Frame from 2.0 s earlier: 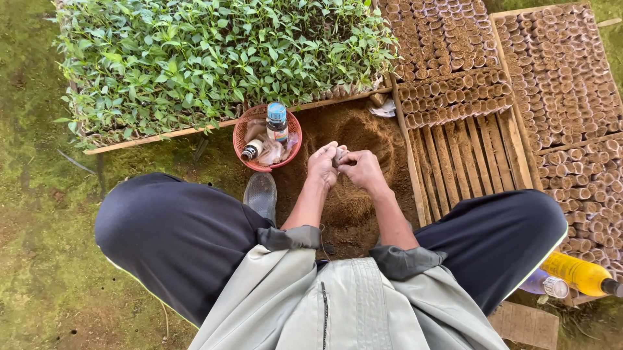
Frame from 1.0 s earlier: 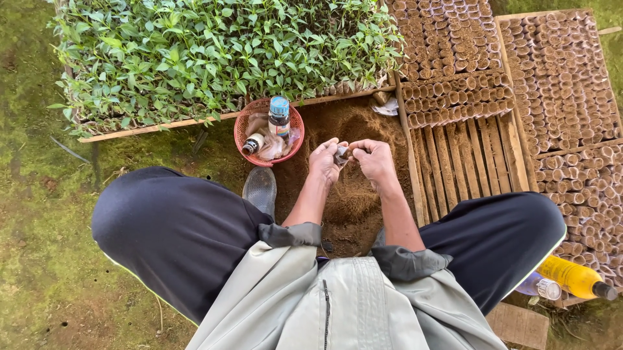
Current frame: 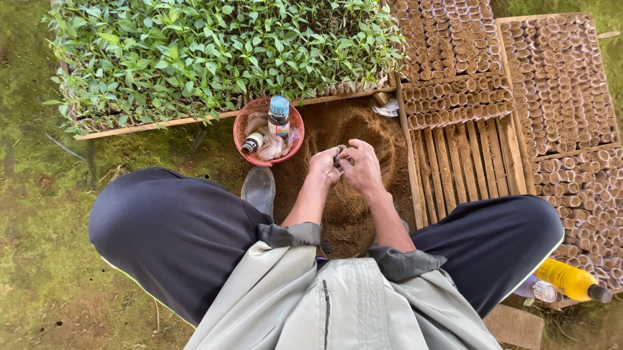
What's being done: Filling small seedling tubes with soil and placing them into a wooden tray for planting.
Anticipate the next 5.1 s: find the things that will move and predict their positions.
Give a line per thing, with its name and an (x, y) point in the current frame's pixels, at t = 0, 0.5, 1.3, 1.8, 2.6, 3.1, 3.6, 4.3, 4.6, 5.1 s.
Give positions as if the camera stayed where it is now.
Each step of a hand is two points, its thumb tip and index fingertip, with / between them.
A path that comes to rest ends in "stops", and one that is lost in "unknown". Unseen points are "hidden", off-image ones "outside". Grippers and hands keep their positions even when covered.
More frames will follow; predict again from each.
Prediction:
left hand: (337, 147)/(334, 146) (334, 148)/(335, 143) (320, 144)/(324, 139) (324, 146)/(325, 141) (327, 146)/(327, 142) (333, 148)/(334, 142) (331, 143)/(330, 138) (327, 141)/(325, 137) (328, 145)/(327, 146) (328, 146)/(331, 144)
right hand: (343, 162)/(340, 160) (347, 163)/(342, 158) (341, 187)/(338, 185) (343, 148)/(341, 140) (344, 151)/(334, 144) (343, 150)/(341, 147) (339, 155)/(339, 146) (337, 156)/(336, 152) (339, 154)/(338, 152) (338, 155)/(338, 147)

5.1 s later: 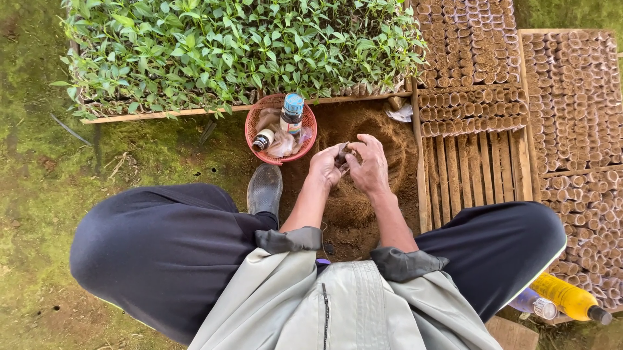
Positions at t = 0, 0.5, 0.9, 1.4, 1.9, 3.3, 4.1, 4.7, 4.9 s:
left hand: (336, 145)/(340, 143) (333, 140)/(335, 141) (334, 135)/(338, 136) (336, 141)/(337, 138) (337, 143)/(337, 139) (322, 140)/(334, 143) (332, 139)/(336, 135) stops
right hand: (347, 156)/(348, 148) (351, 167)/(359, 160) (335, 190)/(341, 187) (360, 149)/(359, 143) (351, 147)/(347, 140) (329, 196)/(345, 178) (351, 146)/(351, 138) (349, 140)/(354, 136) (341, 139)/(347, 137)

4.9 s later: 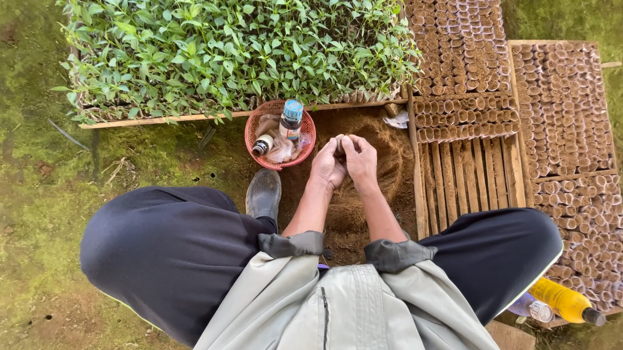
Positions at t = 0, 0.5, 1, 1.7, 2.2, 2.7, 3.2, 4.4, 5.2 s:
soil-filled plastic seedling tube: (341, 146) (336, 149) (344, 150) (359, 153) (363, 157) (411, 160) (425, 151) hidden (432, 148)
left hand: (331, 138)/(339, 133) (321, 140)/(336, 142) (329, 138)/(345, 141) (348, 138)/(360, 140) (363, 138)/(366, 152) (416, 144)/(406, 155) (407, 145)/(396, 156) (382, 150)/(380, 153) (374, 141)/(373, 144)
right hand: (342, 138)/(347, 137) (340, 185)/(347, 187) (353, 174)/(350, 170) (368, 149)/(370, 146) (364, 155)/(362, 152) (423, 153)/(423, 149) (424, 144)/(425, 141) (419, 114)/(415, 119) (391, 127)/(392, 126)

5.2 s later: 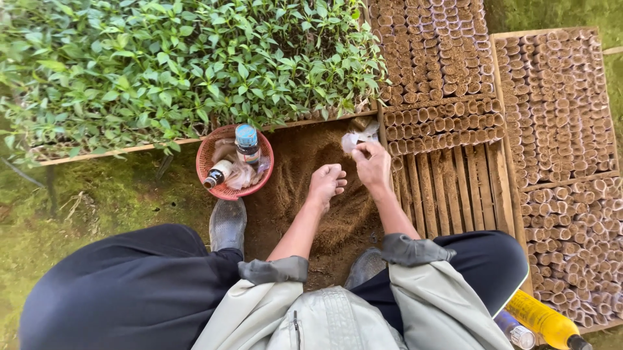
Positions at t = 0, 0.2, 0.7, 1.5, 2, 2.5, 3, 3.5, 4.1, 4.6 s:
empty translucent plastic seedling sleeve: (351, 143) (341, 157) (335, 177) (335, 189) (342, 189) (339, 185) (332, 184) (329, 179) (324, 179) (318, 180)
left hand: (339, 167)/(341, 169) (330, 162)/(333, 165) (322, 169)/(325, 175) (328, 182)/(324, 172) (333, 189)/(339, 181) (339, 193)/(333, 177) (327, 189)/(328, 187) (327, 186)/(330, 186) (323, 184)/(324, 183) (310, 183)/(313, 183)
right hand: (354, 152)/(355, 151) (345, 168)/(345, 165) (340, 178)/(339, 182) (343, 192)/(342, 190) (339, 189)/(342, 190) (343, 191)/(341, 186) (338, 190)/(336, 187) (324, 183)/(326, 184) (325, 185)/(324, 184) (327, 180)/(329, 180)

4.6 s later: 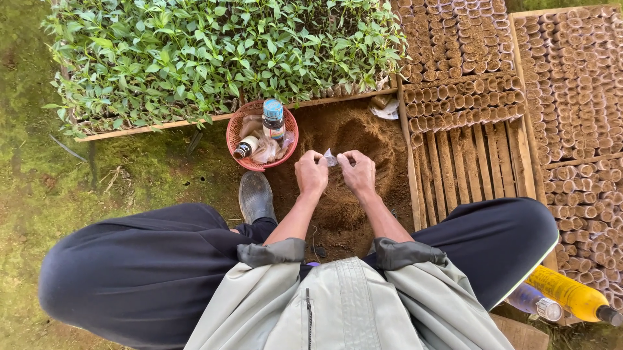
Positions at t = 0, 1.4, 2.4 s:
left hand: (322, 161)/(325, 161) (316, 161)/(318, 162) (324, 172)/(326, 174)
right hand: (339, 158)/(340, 159) (327, 172)/(326, 172) (336, 170)/(334, 170)

